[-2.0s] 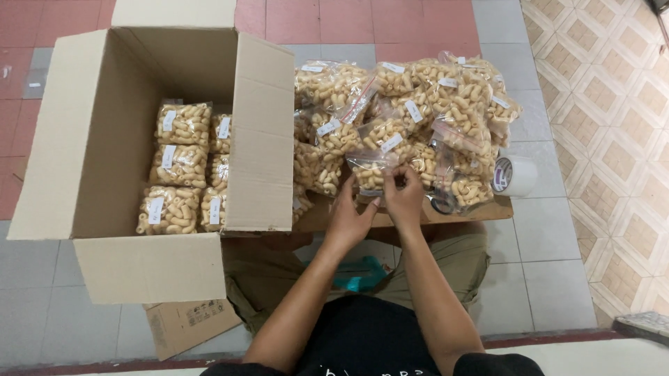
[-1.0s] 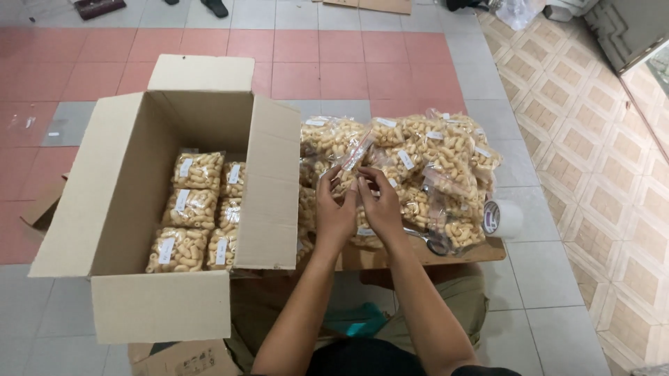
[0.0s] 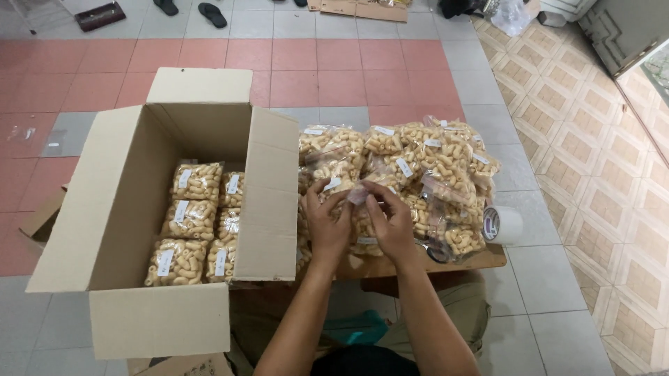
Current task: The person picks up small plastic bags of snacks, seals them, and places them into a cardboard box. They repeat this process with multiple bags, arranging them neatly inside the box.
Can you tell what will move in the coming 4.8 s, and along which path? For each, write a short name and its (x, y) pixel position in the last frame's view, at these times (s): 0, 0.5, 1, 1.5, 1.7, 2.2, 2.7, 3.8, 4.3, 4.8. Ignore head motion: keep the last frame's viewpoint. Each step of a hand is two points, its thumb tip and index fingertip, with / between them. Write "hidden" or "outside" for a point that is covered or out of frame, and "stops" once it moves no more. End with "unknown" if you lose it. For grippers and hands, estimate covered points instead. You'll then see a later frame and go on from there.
clear zip bag of puffed snacks: (359, 207) (370, 229) (364, 231) (360, 232) (362, 241) (368, 247) (372, 262) (369, 277) (366, 272) (368, 270)
left hand: (348, 200)/(352, 192) (354, 217)/(362, 219) (377, 256)/(358, 230) (362, 259)/(344, 234) (371, 260)/(354, 239) (366, 262)/(359, 248) (361, 258)/(362, 256) (367, 264)/(361, 257) (356, 257)/(354, 254) (358, 258)/(358, 253)
right hand: (370, 197)/(363, 182) (386, 221)/(384, 209) (379, 246)/(376, 222) (374, 265)/(386, 260) (361, 278)/(368, 251) (374, 266)/(372, 242) (374, 260)/(376, 251) (371, 257)/(373, 249) (371, 259)/(371, 249) (379, 258)/(377, 253)

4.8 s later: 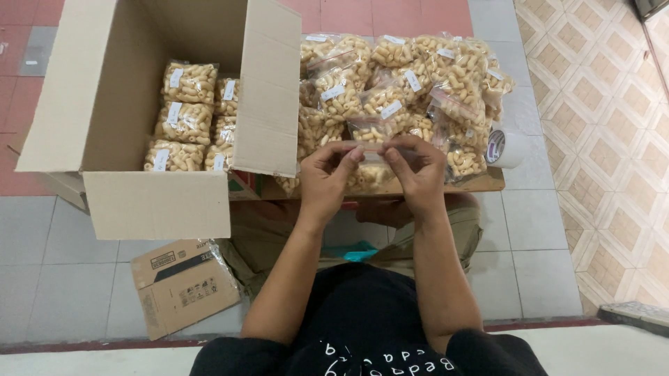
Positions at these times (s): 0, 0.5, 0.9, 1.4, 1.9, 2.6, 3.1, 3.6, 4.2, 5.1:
left hand: (363, 148)/(362, 144) (362, 143)/(366, 143) (365, 148)/(365, 149) (363, 157)/(359, 165) (366, 153)/(369, 163) (360, 155)/(355, 169) (352, 171)/(352, 129) (360, 156)/(364, 162) (359, 144)/(361, 137) (371, 163)/(371, 157)
right hand: (384, 148)/(382, 145) (370, 149)/(361, 148) (371, 147)/(366, 157) (354, 169)/(364, 159) (372, 157)/(371, 165) (400, 150)/(399, 162) (397, 152)/(402, 173) (460, 153)/(403, 128) (386, 151)/(383, 160) (376, 165)/(379, 160)

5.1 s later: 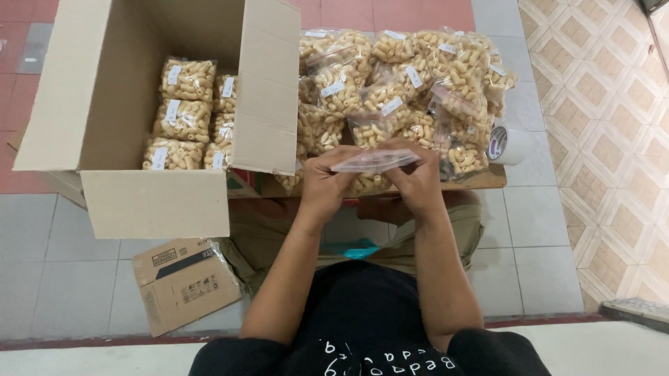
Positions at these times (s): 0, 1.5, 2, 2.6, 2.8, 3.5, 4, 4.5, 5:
left hand: (371, 160)/(371, 155) (364, 159)/(361, 149) (362, 161)/(358, 148) (365, 158)/(361, 151) (363, 157)/(361, 151) (377, 171)/(366, 150) (375, 169)/(369, 156) (366, 165)/(359, 155) (368, 162)/(362, 151)
right hand: (376, 162)/(379, 157) (377, 161)/(384, 151) (376, 162)/(386, 148) (382, 155)/(388, 154) (386, 152)/(391, 151) (386, 161)/(390, 146) (358, 173)/(371, 163) (362, 171)/(370, 160) (383, 153)/(381, 153)

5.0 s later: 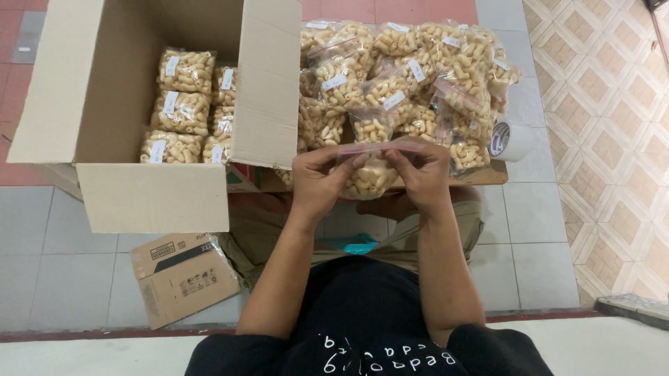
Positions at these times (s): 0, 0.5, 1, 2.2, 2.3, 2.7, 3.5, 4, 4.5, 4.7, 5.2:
left hand: (369, 157)/(364, 146) (359, 152)/(357, 147) (368, 159)/(360, 154) (375, 156)/(365, 153) (369, 156)/(361, 153) (355, 148)/(349, 148) (374, 159)/(368, 156) (374, 159)/(369, 157) (357, 154)/(347, 154) (356, 155)/(348, 153) (351, 163)/(339, 135)
right hand: (385, 148)/(382, 148) (397, 149)/(397, 150) (396, 150)/(402, 156) (379, 153)/(383, 154) (386, 149)/(389, 151) (405, 143)/(404, 146) (370, 165)/(378, 156) (376, 155)/(377, 157) (405, 143)/(392, 144) (381, 166)/(382, 131) (368, 171)/(372, 165)

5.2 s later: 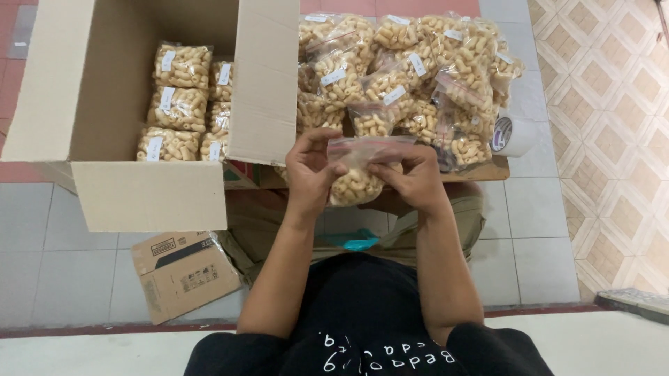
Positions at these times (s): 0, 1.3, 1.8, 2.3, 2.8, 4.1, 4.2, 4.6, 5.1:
clear zip bag of puffed snacks: (362, 171) (371, 175) (365, 157) (364, 155) (365, 157) stops
left hand: (350, 160)/(338, 132) (361, 163)/(363, 155) (342, 160)/(357, 148) (363, 161)/(357, 129) (361, 160)/(358, 134) (357, 155)/(357, 138) (356, 158)/(356, 141) (354, 150)/(359, 139) (357, 148)/(360, 138)
right hand: (367, 168)/(371, 162) (392, 162)/(377, 157) (374, 163)/(369, 154) (371, 158)/(380, 122) (369, 166)/(370, 135) (390, 146)/(382, 136) (390, 146)/(382, 136) (391, 145)/(383, 138) (389, 142)/(381, 142)

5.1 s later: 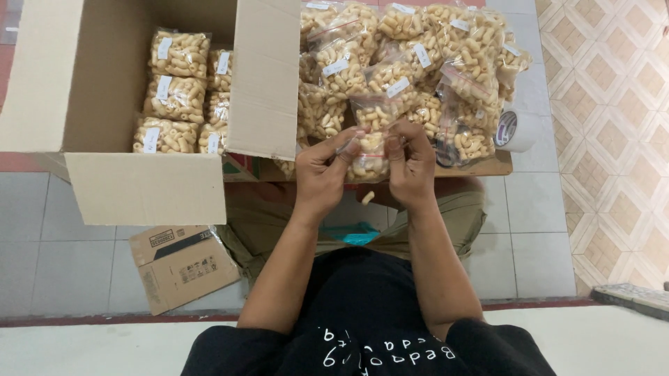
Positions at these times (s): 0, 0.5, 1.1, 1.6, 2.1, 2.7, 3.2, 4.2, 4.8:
clear zip bag of puffed snacks: (369, 156) (366, 151) (366, 152) (362, 141) (354, 130) (357, 139) (358, 148) (361, 154) (406, 146)
left hand: (361, 142)/(364, 132) (353, 131)/(357, 127) (370, 146)/(363, 125) (365, 139)/(350, 115) (356, 121)/(343, 116) (358, 129)/(346, 122) (356, 132)/(349, 131) (361, 142)/(349, 136) (401, 145)/(382, 138)
right hand: (394, 136)/(385, 135) (391, 124)/(381, 125) (392, 125)/(382, 128) (396, 116)/(383, 107) (385, 125)/(386, 100) (379, 131)/(381, 108) (375, 135)/(377, 118) (380, 139)/(383, 132) (427, 135)/(432, 127)

